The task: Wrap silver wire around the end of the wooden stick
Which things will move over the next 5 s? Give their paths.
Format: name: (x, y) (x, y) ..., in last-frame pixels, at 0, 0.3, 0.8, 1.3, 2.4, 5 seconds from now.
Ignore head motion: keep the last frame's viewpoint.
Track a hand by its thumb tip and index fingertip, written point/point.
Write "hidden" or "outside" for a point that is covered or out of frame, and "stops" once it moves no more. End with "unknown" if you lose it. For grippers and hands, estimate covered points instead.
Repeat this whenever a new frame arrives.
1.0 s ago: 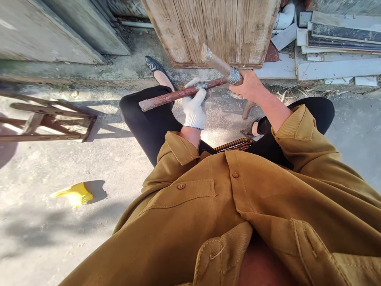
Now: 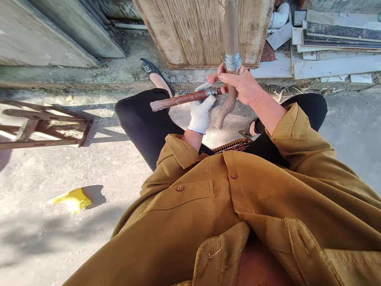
thin reddish-brown stick with wire wrap: (188, 98) (206, 103) (229, 95) hidden (225, 99) (218, 122)
thick crooked pale stick with wire coil: (232, 65) (247, 49) (247, 52) (248, 53) (267, 45) (238, 112)
left hand: (215, 92)/(212, 87) (235, 111)/(234, 116) (229, 82)/(234, 88) unknown
right hand: (215, 71)/(222, 74) (228, 57)/(237, 60) (231, 59)/(238, 65) (232, 64)/(238, 64) (254, 63)/(256, 59) (234, 115)/(240, 109)

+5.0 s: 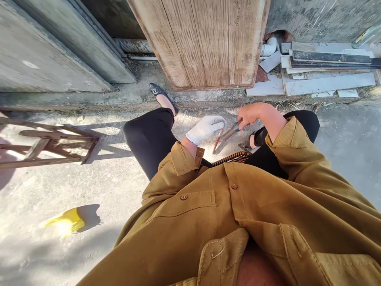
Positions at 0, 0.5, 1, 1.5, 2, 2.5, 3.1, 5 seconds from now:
thin reddish-brown stick with wire wrap: (218, 137) (216, 135) (213, 138) (210, 141) (219, 141) (216, 143) (211, 142) (217, 134)
thick crooked pale stick with wire coil: (237, 126) (242, 83) (233, 130) (240, 96) (230, 124) (240, 111) (235, 94) (228, 100)
left hand: (225, 126)/(224, 129) (220, 119)/(220, 123) (223, 119)/(221, 122) (219, 115)/(218, 121) (218, 112)/(217, 117) (223, 119)/(222, 123) stops
right hand: (233, 130)/(238, 124) (235, 84)/(244, 91) (231, 131)/(236, 125) (239, 102)/(244, 102) (231, 130)/(236, 128) (241, 114)/(244, 113) (230, 103)/(237, 104) (226, 108)/(228, 108)

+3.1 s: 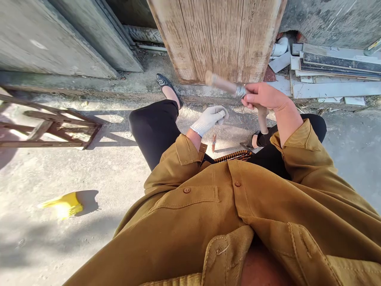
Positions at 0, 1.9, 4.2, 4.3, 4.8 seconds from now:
thin reddish-brown stick with wire wrap: (214, 138) (220, 131) (216, 121) (216, 112) (216, 112)
thick crooked pale stick with wire coil: (243, 92) (236, 98) (235, 96) (248, 71) (248, 72)
left hand: (228, 114)/(226, 117) (227, 115)/(228, 118) (222, 95)/(222, 102) stops
right hand: (237, 100)/(244, 103) (233, 105)/(234, 105) (231, 104)/(233, 105) (246, 75)/(242, 81) (244, 77)/(241, 80)

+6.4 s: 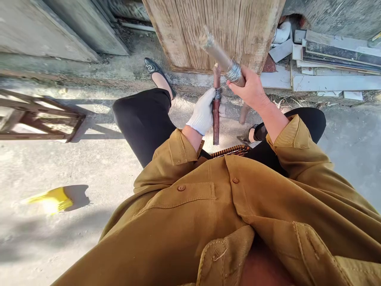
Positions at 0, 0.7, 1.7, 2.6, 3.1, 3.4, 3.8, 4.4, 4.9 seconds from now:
thin reddish-brown stick with wire wrap: (217, 105) (217, 115) (217, 108) (222, 96) (211, 99) (211, 96) (211, 103) (207, 104) (203, 106)
thick crooked pale stick with wire coil: (235, 75) (226, 81) (233, 77) (234, 77) (250, 78) (258, 68) (273, 59) (265, 73) (255, 91)
left hand: (213, 81)/(221, 92) (222, 84)/(221, 96) (221, 83)/(223, 94) (222, 105)/(223, 86) (222, 94)/(218, 89) (218, 100)/(219, 92) (219, 104)/(218, 95) (206, 82)/(213, 90) (206, 88)/(207, 90)
right hand: (226, 82)/(232, 78) (222, 91)/(222, 82) (219, 84)/(226, 85) (226, 84)/(231, 84) (245, 89)/(250, 89) (249, 84)/(253, 84) (266, 72)/(269, 70) (266, 85)/(268, 84) (252, 103)/(257, 100)

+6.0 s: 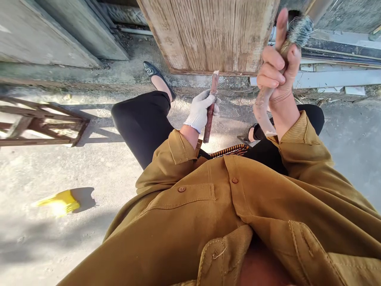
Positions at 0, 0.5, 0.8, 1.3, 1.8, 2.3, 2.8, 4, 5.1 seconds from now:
thin reddish-brown stick with wire wrap: (211, 107) (215, 111) (216, 113) (215, 116) (213, 117) (223, 101) (211, 111) hidden (203, 104)
thick crooked pale stick with wire coil: (296, 38) (229, 85) (228, 87) (229, 82) (228, 84) (234, 79) (247, 82) (240, 84) (267, 69)
left hand: (216, 91)/(215, 91) (221, 92)/(219, 91) (218, 87)/(219, 90) (214, 90)/(221, 98) (214, 87)/(220, 99) (222, 109)/(224, 95) (221, 103)/(218, 96) unknown
right hand: (267, 46)/(251, 44) (224, 95)/(226, 93) (221, 96)/(222, 94) (223, 91)/(222, 90) (221, 94)/(222, 93) (234, 88)/(235, 86) (246, 97)/(249, 95) (234, 104)/(236, 98) (264, 86)/(265, 85)

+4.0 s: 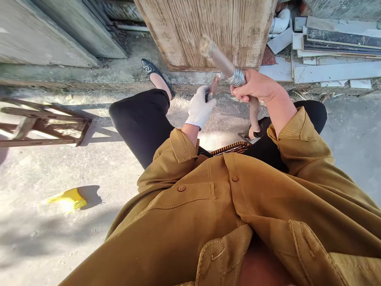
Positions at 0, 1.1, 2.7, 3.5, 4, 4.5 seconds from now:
thin reddish-brown stick with wire wrap: hidden (201, 101) (199, 108) (216, 119) stops
thick crooked pale stick with wire coil: (239, 79) (267, 62) (264, 66) (229, 81) (233, 53) (233, 57)
right hand: (233, 100)/(235, 94) (264, 81)/(265, 80) (265, 78)/(266, 82) (220, 100)/(219, 94) (220, 72)/(223, 64) (229, 64)/(233, 66)

